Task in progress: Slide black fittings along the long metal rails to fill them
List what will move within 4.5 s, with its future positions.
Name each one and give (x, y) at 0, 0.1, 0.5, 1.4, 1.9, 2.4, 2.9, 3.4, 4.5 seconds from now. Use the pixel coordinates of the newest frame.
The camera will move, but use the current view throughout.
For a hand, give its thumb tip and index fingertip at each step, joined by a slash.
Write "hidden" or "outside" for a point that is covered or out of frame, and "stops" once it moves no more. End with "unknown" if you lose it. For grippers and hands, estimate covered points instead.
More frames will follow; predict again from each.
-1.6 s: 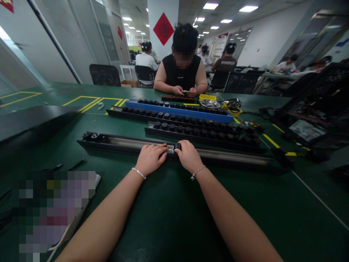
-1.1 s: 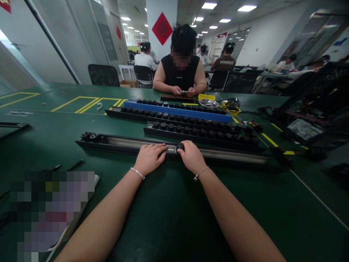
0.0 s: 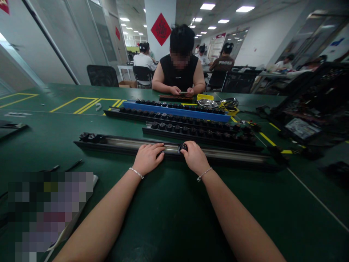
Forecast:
black socket fitting: (183, 148) (183, 148) (186, 148) (191, 148) (194, 148) (196, 149) (198, 149) (199, 150) (206, 151)
left hand: (164, 153)/(165, 149) (164, 154)/(165, 149) (164, 153)/(165, 149) (164, 153)/(165, 150) (164, 153)/(165, 150) (164, 153)/(165, 150) (164, 154)/(165, 150) (164, 153)/(165, 150) (162, 154)/(163, 156)
right hand: (183, 149)/(183, 145) (183, 149)/(183, 145) (185, 149)/(185, 145) (191, 150)/(190, 146) (193, 150)/(192, 146) (195, 150)/(194, 146) (196, 150)/(196, 146) (197, 151)/(197, 146) (204, 153)/(206, 151)

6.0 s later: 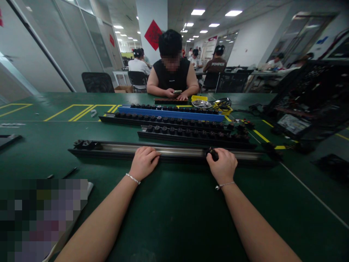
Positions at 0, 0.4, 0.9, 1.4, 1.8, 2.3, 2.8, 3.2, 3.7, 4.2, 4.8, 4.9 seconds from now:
black socket fitting: (213, 153) (214, 153) (218, 153) (219, 153) (222, 153) (228, 153) (233, 154) (237, 153) (241, 154) (243, 154) stops
right hand: (210, 154)/(213, 152) (211, 154)/(214, 152) (215, 155)/(218, 152) (216, 154)/(218, 152) (220, 154)/(222, 153) (224, 154)/(227, 152) (229, 154)/(232, 153) (233, 154)/(236, 153) (236, 154)/(240, 152) stops

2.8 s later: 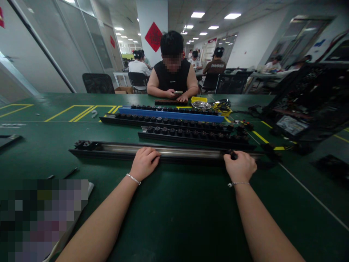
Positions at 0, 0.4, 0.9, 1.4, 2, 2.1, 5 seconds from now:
black socket fitting: (232, 154) (236, 154) (240, 154) (243, 155) (243, 155) (244, 155) hidden
right hand: (229, 155)/(231, 153) (232, 155)/(235, 153) (236, 155)/(239, 153) stops

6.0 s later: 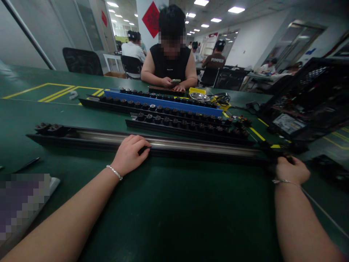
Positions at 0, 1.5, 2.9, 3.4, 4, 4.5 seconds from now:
black socket fitting: (289, 159) (271, 142) hidden hidden hidden hidden
black socket fitting: (55, 129) (55, 129) (52, 130) (66, 131) (73, 133) (78, 133)
left hand: (148, 149)/(149, 147) (116, 130)/(109, 117) (73, 130)/(58, 132) (83, 134)/(67, 134) (86, 135)/(73, 132) (90, 134)/(78, 133)
right hand: (278, 158)/(285, 156) (257, 143)/(259, 134) (224, 149)/(220, 149) stops

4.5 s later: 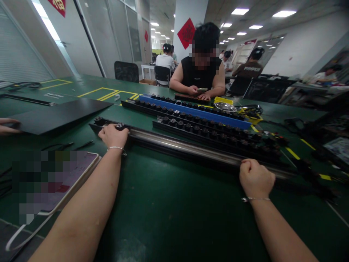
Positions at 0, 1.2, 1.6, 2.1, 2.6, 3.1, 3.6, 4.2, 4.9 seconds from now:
black socket fitting: (120, 127) (131, 128) (134, 129) (139, 130) (142, 130) (145, 131) (148, 131) (151, 132) (152, 133)
left hand: (126, 129)/(119, 127) (136, 130)/(130, 129) (140, 130)/(133, 129) (143, 131)/(137, 131) (146, 132)/(139, 132) (148, 132)/(142, 134) (150, 133)/(144, 135) (153, 133)/(146, 135) (154, 134)/(148, 136)

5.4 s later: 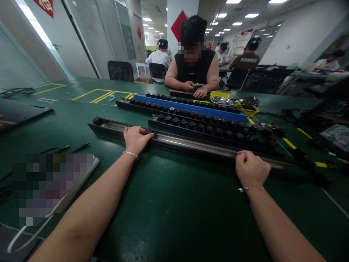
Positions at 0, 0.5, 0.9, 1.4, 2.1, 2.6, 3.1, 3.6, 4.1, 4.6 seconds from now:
black socket fitting: (149, 132) (152, 133) (154, 133) (156, 134) (159, 135) (162, 135) (165, 135) (168, 136) (171, 137) (174, 137)
left hand: (152, 133)/(145, 135) (154, 133)/(147, 136) (157, 134)/(150, 136) (157, 135)/(151, 136) (160, 136)/(155, 137) (162, 137)/(157, 137) (164, 138)/(160, 137) (166, 139)/(163, 138) (166, 139)/(167, 138) (169, 141)/(170, 139)

